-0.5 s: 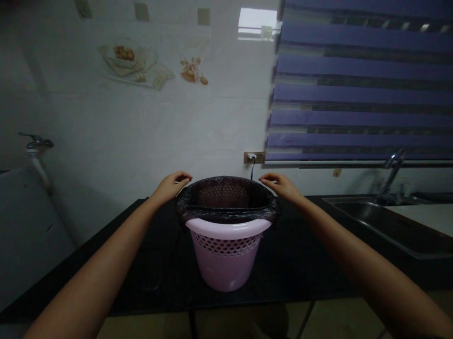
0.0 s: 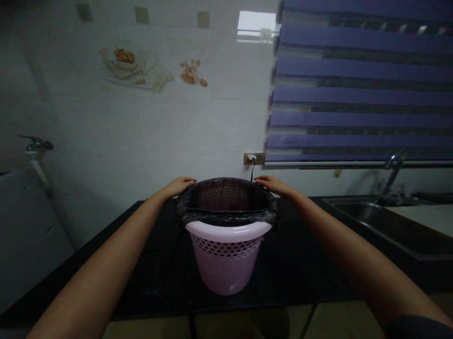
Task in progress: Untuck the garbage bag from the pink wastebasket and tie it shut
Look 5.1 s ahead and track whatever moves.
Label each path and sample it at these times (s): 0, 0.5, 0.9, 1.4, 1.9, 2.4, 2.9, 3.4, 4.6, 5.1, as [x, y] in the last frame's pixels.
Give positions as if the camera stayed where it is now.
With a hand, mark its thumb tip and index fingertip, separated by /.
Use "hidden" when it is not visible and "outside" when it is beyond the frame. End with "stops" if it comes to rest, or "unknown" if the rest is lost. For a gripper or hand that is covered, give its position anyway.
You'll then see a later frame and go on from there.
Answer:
left hand: [195, 183]/[198, 184] [196, 183]/[200, 185] [195, 183]/[199, 184] [195, 183]/[197, 184] [194, 183]/[197, 181] [194, 183]/[197, 184] [185, 184]/[192, 189] [181, 205]/[188, 208] [176, 222]/[182, 223] [171, 220]/[175, 219]
right hand: [255, 181]/[252, 181] [255, 183]/[250, 185] [255, 183]/[251, 185] [256, 182]/[253, 181] [257, 183]/[252, 184] [257, 183]/[254, 184] [265, 183]/[259, 187] unknown

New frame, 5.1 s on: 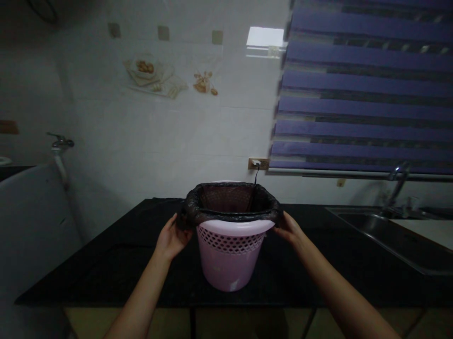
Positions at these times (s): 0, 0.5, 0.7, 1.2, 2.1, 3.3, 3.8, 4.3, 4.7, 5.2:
left hand: [179, 216]/[184, 216] [174, 210]/[177, 208] [171, 206]/[175, 204] [171, 194]/[174, 193] [173, 179]/[177, 179] [170, 169]/[174, 167] [169, 168]/[173, 166] [169, 166]/[172, 165] [169, 165]/[172, 164] [169, 162]/[172, 162]

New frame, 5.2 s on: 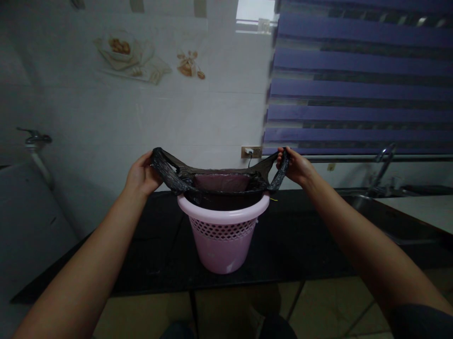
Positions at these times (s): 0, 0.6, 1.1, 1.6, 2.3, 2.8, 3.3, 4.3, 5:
left hand: [155, 153]/[158, 152] [154, 150]/[158, 150] [153, 147]/[157, 148] [153, 144]/[155, 145] [151, 145]/[152, 146] [148, 148]/[150, 147] [145, 148]/[147, 147] [142, 152]/[144, 152] [146, 148]/[147, 147]
right hand: [285, 148]/[277, 149] [285, 145]/[277, 146] [285, 142]/[277, 144] [287, 140]/[279, 143] [290, 138]/[282, 142] [292, 137]/[284, 141] [294, 138]/[287, 142] [295, 142]/[288, 147] [292, 138]/[285, 146]

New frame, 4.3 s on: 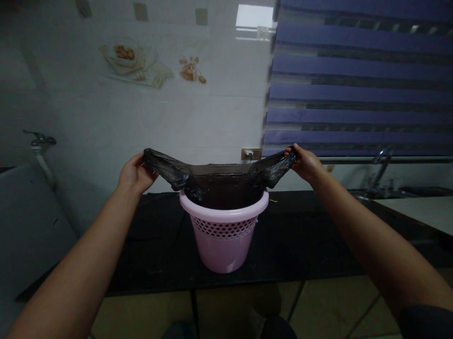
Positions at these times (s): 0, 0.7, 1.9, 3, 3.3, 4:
left hand: [146, 154]/[148, 153] [150, 150]/[150, 149] [175, 134]/[174, 137] [201, 131]/[200, 135] [202, 130]/[201, 135] [203, 138]/[207, 145]
right hand: [293, 143]/[286, 148] [290, 140]/[284, 147] [268, 127]/[267, 142] [245, 127]/[244, 142] [242, 126]/[237, 140] [231, 143]/[230, 149]

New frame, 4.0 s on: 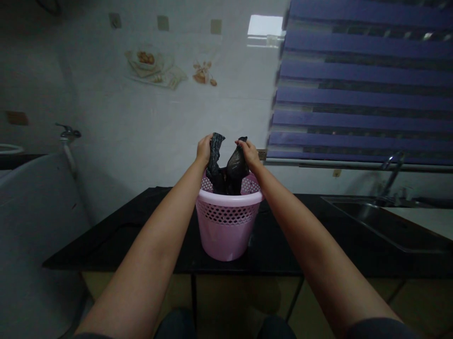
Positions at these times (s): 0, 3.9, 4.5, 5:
left hand: [212, 133]/[215, 139] [222, 149]/[217, 148] [217, 146]/[213, 146] [219, 151]/[220, 154]
right hand: [237, 138]/[236, 145] [239, 149]/[245, 147] [233, 151]/[241, 146] [229, 159]/[237, 155]

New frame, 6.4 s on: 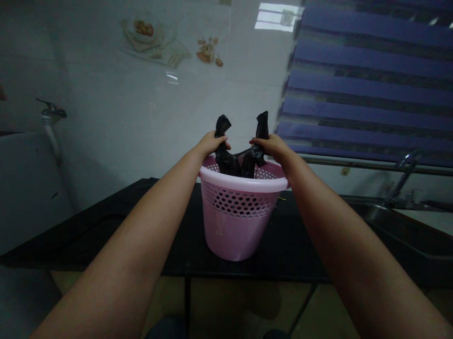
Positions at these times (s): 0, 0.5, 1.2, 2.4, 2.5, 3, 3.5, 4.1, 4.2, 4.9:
left hand: [228, 137]/[227, 141] [223, 133]/[224, 132] [219, 132]/[220, 135] [231, 136]/[226, 142] [231, 137]/[227, 143] [232, 138]/[230, 145] [238, 140]/[233, 144] [237, 134]/[236, 145] [235, 133]/[237, 143] [234, 148]/[235, 146]
right hand: [251, 141]/[254, 143] [255, 141]/[254, 141] [254, 139]/[252, 140] [241, 137]/[243, 146] [240, 136]/[242, 145] [243, 142]/[243, 144] [241, 132]/[240, 145] [238, 148]/[237, 147] stops

